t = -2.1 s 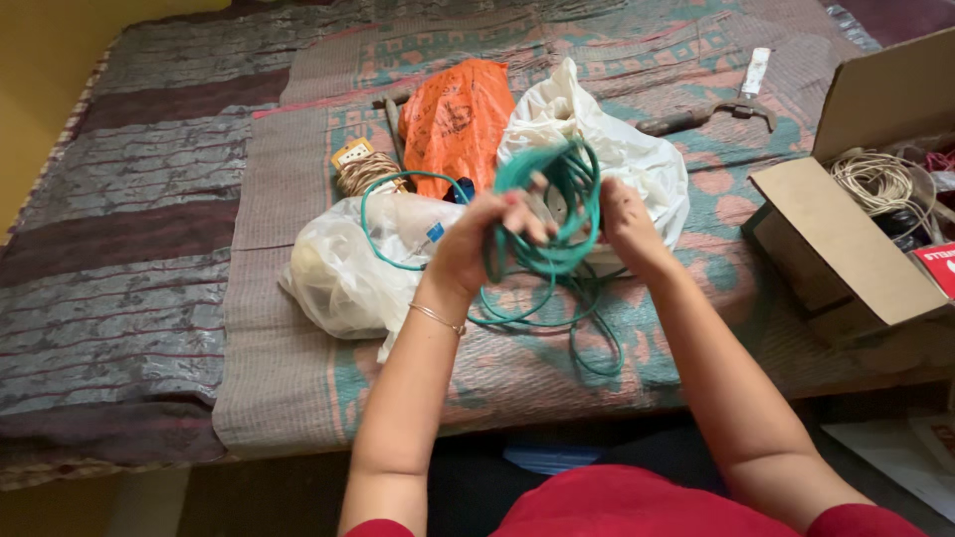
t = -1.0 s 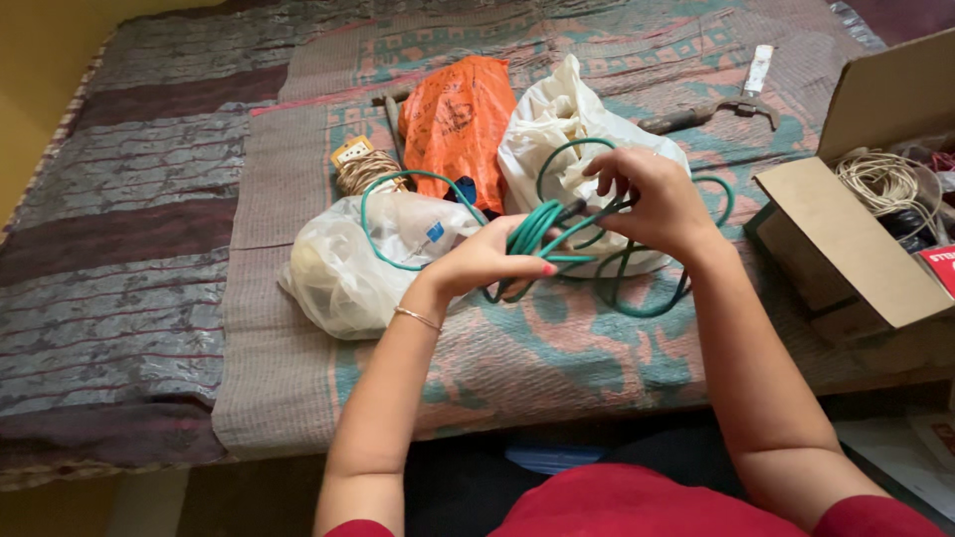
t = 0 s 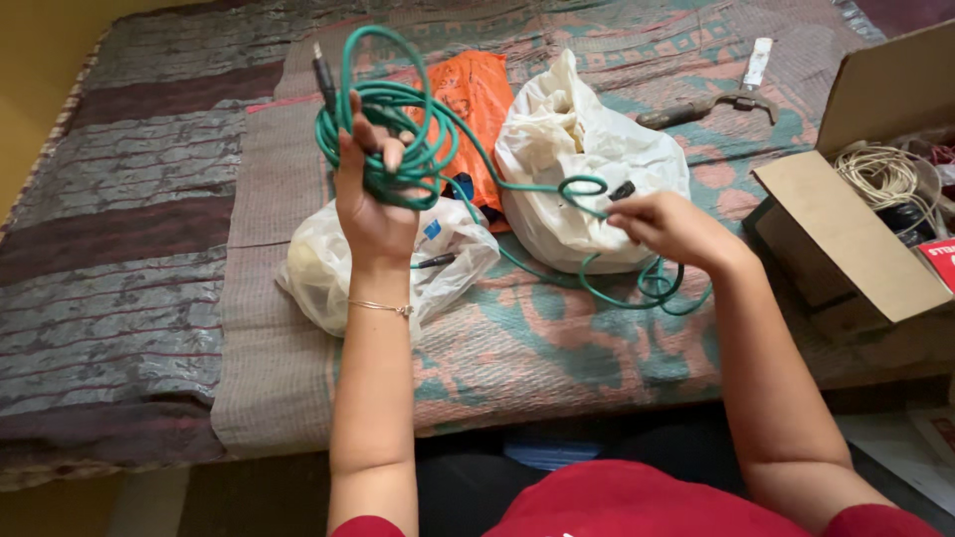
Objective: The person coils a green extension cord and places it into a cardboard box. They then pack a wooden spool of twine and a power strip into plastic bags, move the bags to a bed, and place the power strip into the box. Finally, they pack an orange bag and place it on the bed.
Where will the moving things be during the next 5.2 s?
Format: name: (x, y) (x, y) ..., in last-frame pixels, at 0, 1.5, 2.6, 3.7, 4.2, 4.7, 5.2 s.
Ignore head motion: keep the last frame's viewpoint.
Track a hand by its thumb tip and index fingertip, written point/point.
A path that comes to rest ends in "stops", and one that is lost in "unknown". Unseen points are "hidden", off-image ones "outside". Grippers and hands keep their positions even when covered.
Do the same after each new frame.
green cable: (388, 142) (542, 236) (450, 160) (417, 103) (386, 130) (540, 217) (415, 148)
left hand: (346, 140)/(360, 94) (555, 245)/(567, 223) (482, 184)/(481, 189) (412, 81)/(416, 41) (453, 117)/(458, 104) (549, 256)/(563, 235) (351, 148)/(389, 100)
right hand: (617, 227)/(608, 219) (627, 141)/(636, 142) (570, 300)/(586, 335) (523, 257)/(543, 232) (517, 261)/(513, 241) (582, 157)/(584, 149) (552, 261)/(554, 244)

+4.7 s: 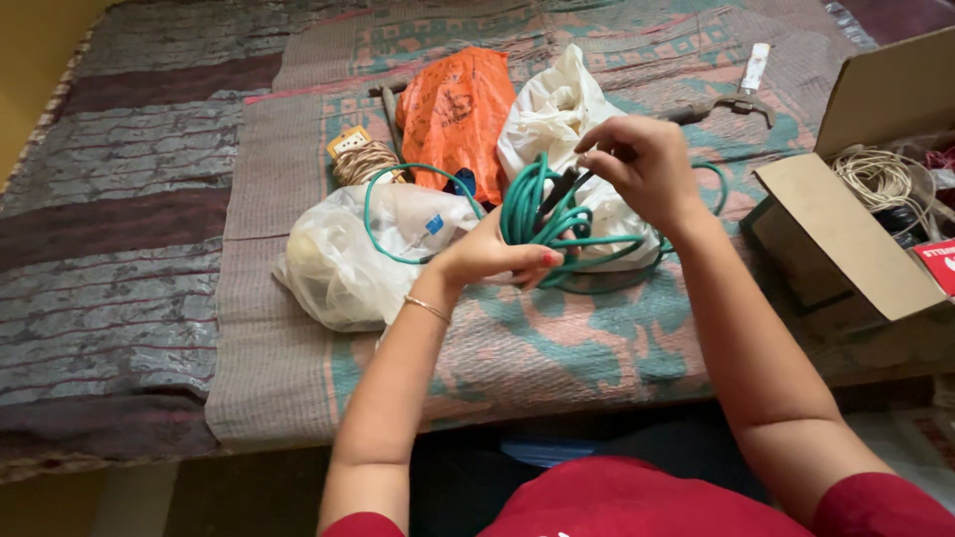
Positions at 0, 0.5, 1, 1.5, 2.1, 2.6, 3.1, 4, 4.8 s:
green cable: (540, 216) (417, 142) (488, 185) (527, 210) (453, 134) (469, 140) (433, 129) (529, 188) (459, 155)
left hand: (548, 256)/(562, 236) (353, 139)/(393, 92) (539, 219)/(530, 204) (533, 239)/(542, 228) (465, 119)/(462, 102) (542, 151)/(527, 132) (509, 136)/(504, 123) (565, 236)/(562, 193) (444, 163)/(444, 121)
right hand: (584, 158)/(587, 151) (550, 262)/(552, 245) (550, 283)/(550, 272) (599, 163)/(588, 148) (528, 258)/(532, 178) (521, 257)/(506, 236) (552, 256)/(538, 220) (564, 205)/(570, 152) (538, 234)/(533, 227)

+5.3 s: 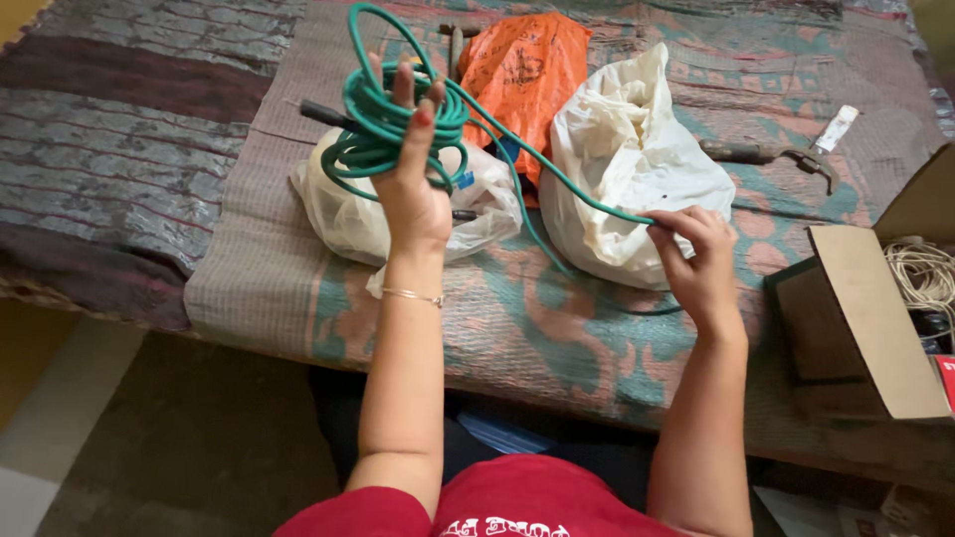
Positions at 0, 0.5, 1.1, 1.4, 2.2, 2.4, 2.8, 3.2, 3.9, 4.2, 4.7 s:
green cable: (395, 122) (545, 164) (565, 219) (600, 243) (576, 166) (617, 221) (599, 167) (554, 120) (582, 167) (571, 167) (517, 140)
left hand: (427, 120)/(383, 68) (577, 190)/(594, 159) (572, 282)/(584, 238) (555, 271)/(585, 273) (634, 221)/(612, 221) (627, 299)/(624, 269) (602, 214)/(633, 172) (620, 174)/(613, 160) (618, 228)/(616, 188) (555, 158)/(583, 155) (591, 158)/(582, 130)
right hand: (647, 229)/(644, 212) (607, 233)/(614, 207) (732, 114)/(748, 102) (632, 171)/(628, 159) (699, 233)/(707, 205) (696, 209)/(695, 195) (610, 231)/(611, 218) (588, 255)/(598, 238) (657, 175)/(672, 164) (652, 164)/(645, 190) (573, 241)/(564, 209)

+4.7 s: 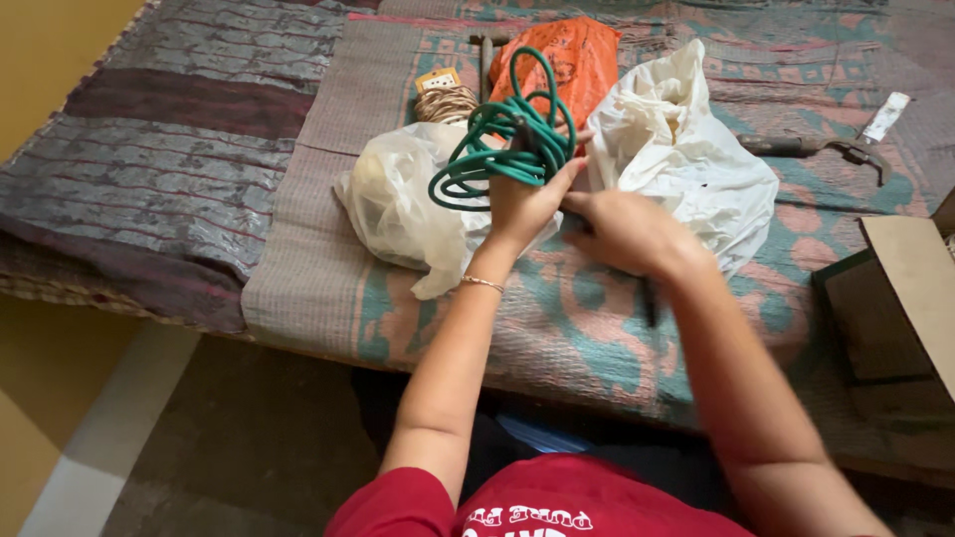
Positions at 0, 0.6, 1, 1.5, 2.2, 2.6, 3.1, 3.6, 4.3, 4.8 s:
green cable: (510, 145) (587, 186) (592, 179) (583, 169) (598, 162) (598, 163) (590, 159) (584, 172) (756, 131) outside
left hand: (584, 158)/(573, 131) (601, 204)/(605, 210) (566, 171)/(574, 193) (522, 157)/(550, 149) (571, 158)/(587, 161) (580, 168)/(582, 167) (595, 146)/(566, 109) (578, 127)/(560, 128) (763, 104)/(729, 74) (910, 320)/(918, 275)
right hand: (572, 241)/(561, 209) (639, 163)/(629, 137) (639, 172)/(639, 117) (654, 183)/(611, 130) (655, 134)/(624, 101) (605, 172)/(610, 129) (600, 177)/(640, 83) (636, 157)/(670, 96) (763, 123)/(868, 43) outside

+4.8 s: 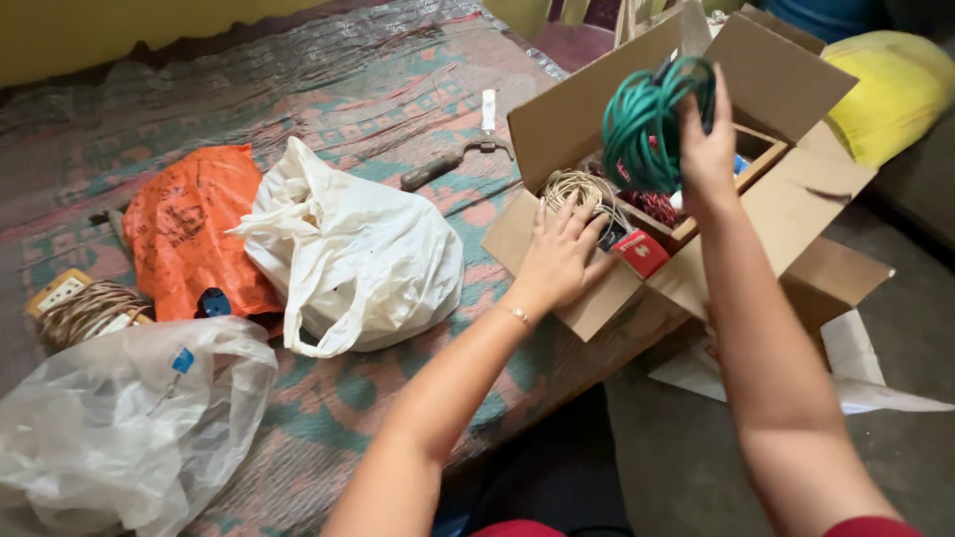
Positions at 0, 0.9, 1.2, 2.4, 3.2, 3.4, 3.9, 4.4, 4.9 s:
green cable: (654, 127) (446, 183) (439, 186) (379, 263) (380, 307) (385, 308) hidden hidden hidden
opaque white plastic bag: (358, 251) (373, 274) (347, 284) (339, 312) (340, 301) (324, 310) (347, 289) (364, 292) (374, 297)
left hand: (614, 261)/(600, 223) (349, 272)/(325, 260) (466, 275)/(467, 267) (336, 327)/(322, 326) (311, 297)/(311, 280) (294, 302)/(302, 272) (285, 288)/(294, 265) (359, 278)/(359, 265) (371, 276)/(359, 242)
right hand: (684, 100)/(711, 65) (469, 152)/(450, 152) (423, 154)/(399, 160) (377, 265)/(371, 240) (390, 334)/(364, 294) (400, 345)/(368, 311) (369, 274)/(388, 285) (372, 320)/(371, 302) (436, 241)/(438, 249)

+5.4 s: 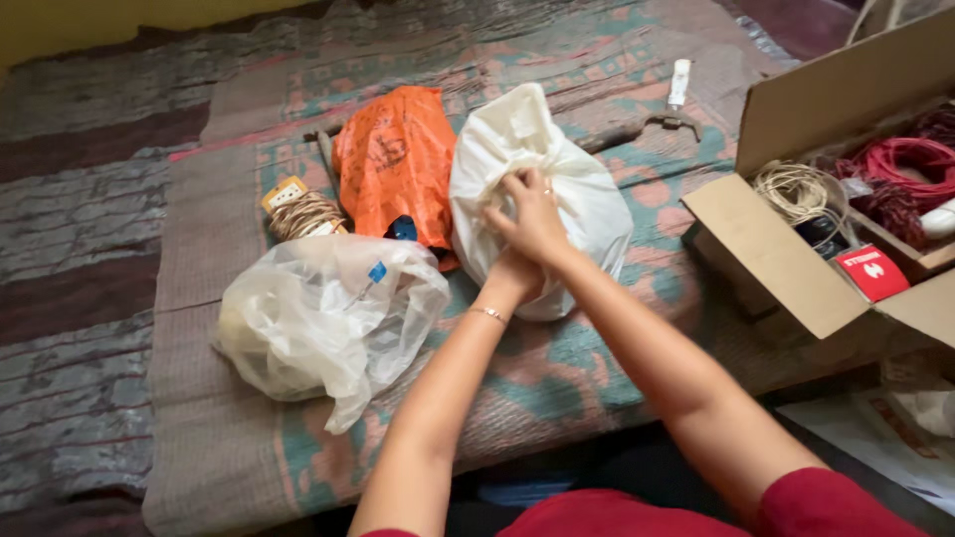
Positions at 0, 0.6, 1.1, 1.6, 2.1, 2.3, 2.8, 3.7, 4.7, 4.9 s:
opaque white plastic bag: (545, 197) (546, 180) (535, 200) (535, 200) (535, 200) (535, 200) (524, 202) (525, 206) (541, 209) (511, 205)
wooden power strip wrapped in cord: (301, 215) (301, 215) (285, 203) (281, 162) (522, 113) (601, 101) (658, 98) (616, 120) (556, 157) (543, 155)
left hand: (553, 261)/(560, 227) (437, 191)/(441, 180) (350, 205)/(258, 212) (347, 177)/(245, 152) (552, 192)/(471, 67) (480, 107)/(500, 77) (615, 243)/(610, 245) (539, 195)/(519, 183) (476, 120)/(461, 110) (432, 105)/(413, 105)
right hand: (492, 213)/(506, 184) (652, 154)/(712, 129) (505, 161)/(499, 131) (496, 179)/(500, 142) (538, 156)/(520, 122) (630, 131)/(587, 100) (693, 121)/(626, 97) (585, 177)/(640, 115) (550, 197)/(578, 140) (553, 202)/(596, 124)

